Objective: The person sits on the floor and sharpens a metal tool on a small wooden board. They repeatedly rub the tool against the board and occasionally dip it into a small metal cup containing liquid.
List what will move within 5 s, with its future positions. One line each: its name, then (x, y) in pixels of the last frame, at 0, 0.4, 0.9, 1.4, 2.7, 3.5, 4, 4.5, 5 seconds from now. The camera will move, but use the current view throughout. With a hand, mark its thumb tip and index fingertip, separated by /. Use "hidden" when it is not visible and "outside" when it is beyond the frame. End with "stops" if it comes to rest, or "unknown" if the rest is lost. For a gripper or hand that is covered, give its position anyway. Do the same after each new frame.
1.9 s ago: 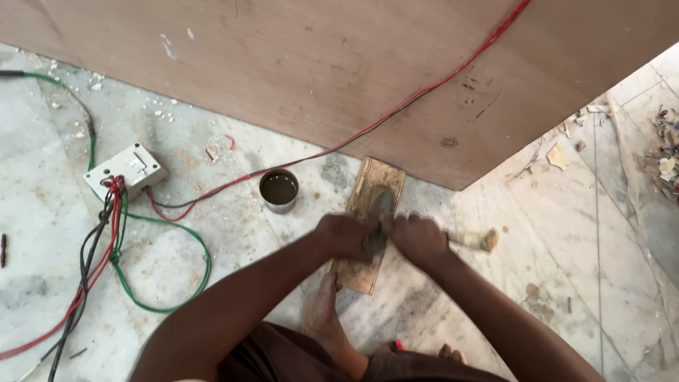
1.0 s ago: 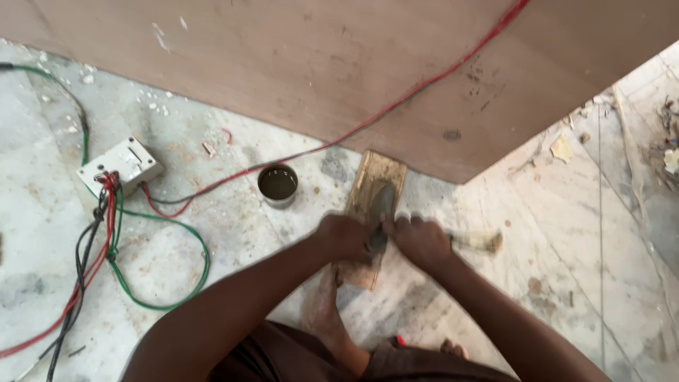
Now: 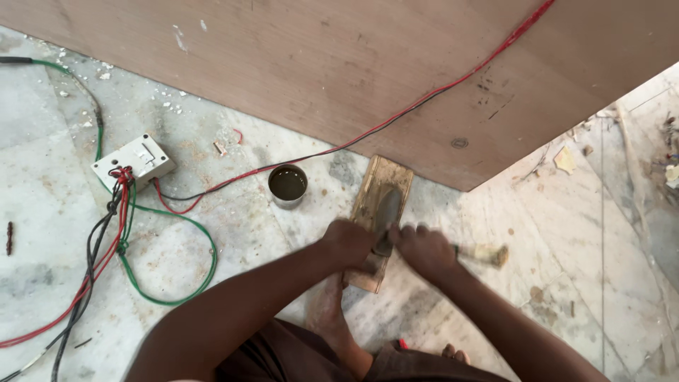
metal chisel with a pale wooden handle: (442, 247) (442, 231) (441, 243) (444, 253) (438, 267) (450, 242) (446, 230) (448, 249) (447, 225)
left hand: (376, 273)/(376, 230) (379, 273)/(379, 229) (378, 278)/(377, 233) (378, 292)/(377, 249) (387, 218)/(382, 212) (377, 249)/(390, 229) (387, 250)/(392, 215) (384, 274)/(386, 233) (393, 262)/(389, 222)
right hand: (406, 239)/(396, 221) (407, 238)/(396, 220) (404, 240)/(397, 222) (406, 253)/(399, 240) (431, 261)/(425, 236) (429, 240)/(401, 223) (424, 235)/(405, 215) (425, 246)/(403, 224) (425, 234)/(406, 212)

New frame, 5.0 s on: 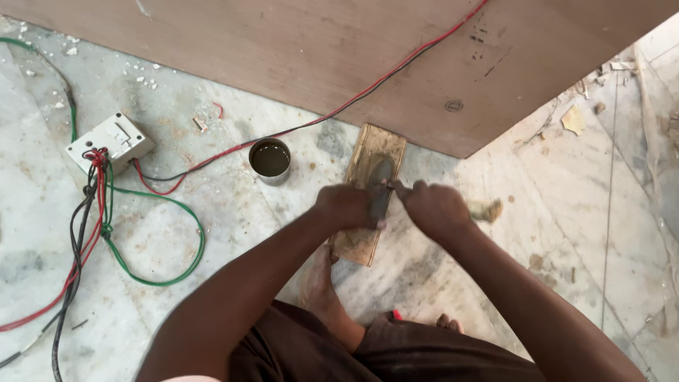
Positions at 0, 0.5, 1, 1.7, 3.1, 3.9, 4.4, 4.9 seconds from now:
metal chisel with a pale wooden handle: (439, 199) (439, 215) (439, 215) (440, 214) (443, 211) (441, 245) (338, 163) (331, 167)
left hand: (383, 238)/(380, 197) (377, 250)/(379, 209) (373, 247)/(365, 215) (377, 249)/(377, 202) (383, 247)/(379, 205) (377, 254)/(370, 218) (241, 115)/(221, 98) (244, 114)/(221, 94)
right hand: (416, 209)/(396, 187) (414, 218)/(395, 196) (415, 215)/(395, 193) (414, 214)/(396, 193) (421, 215)/(399, 191) (420, 238)/(397, 223) (318, 165)/(312, 162) (309, 170)/(303, 166)

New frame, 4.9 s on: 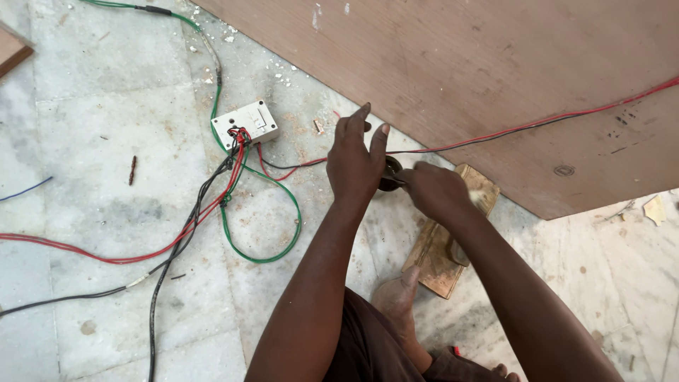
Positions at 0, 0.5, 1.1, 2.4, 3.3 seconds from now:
metal chisel with a pale wooden handle: (430, 189) (525, 268) (507, 283) (499, 284) (511, 300)
left hand: (386, 128)/(368, 106) (449, 189)/(446, 168) (447, 217)/(443, 201) (447, 220)/(446, 201) (513, 271)/(506, 264)
right hand: (409, 187)/(402, 182) (506, 260)/(495, 238) (490, 274)/(486, 254) (486, 277)/(486, 255) (527, 285)/(511, 275)

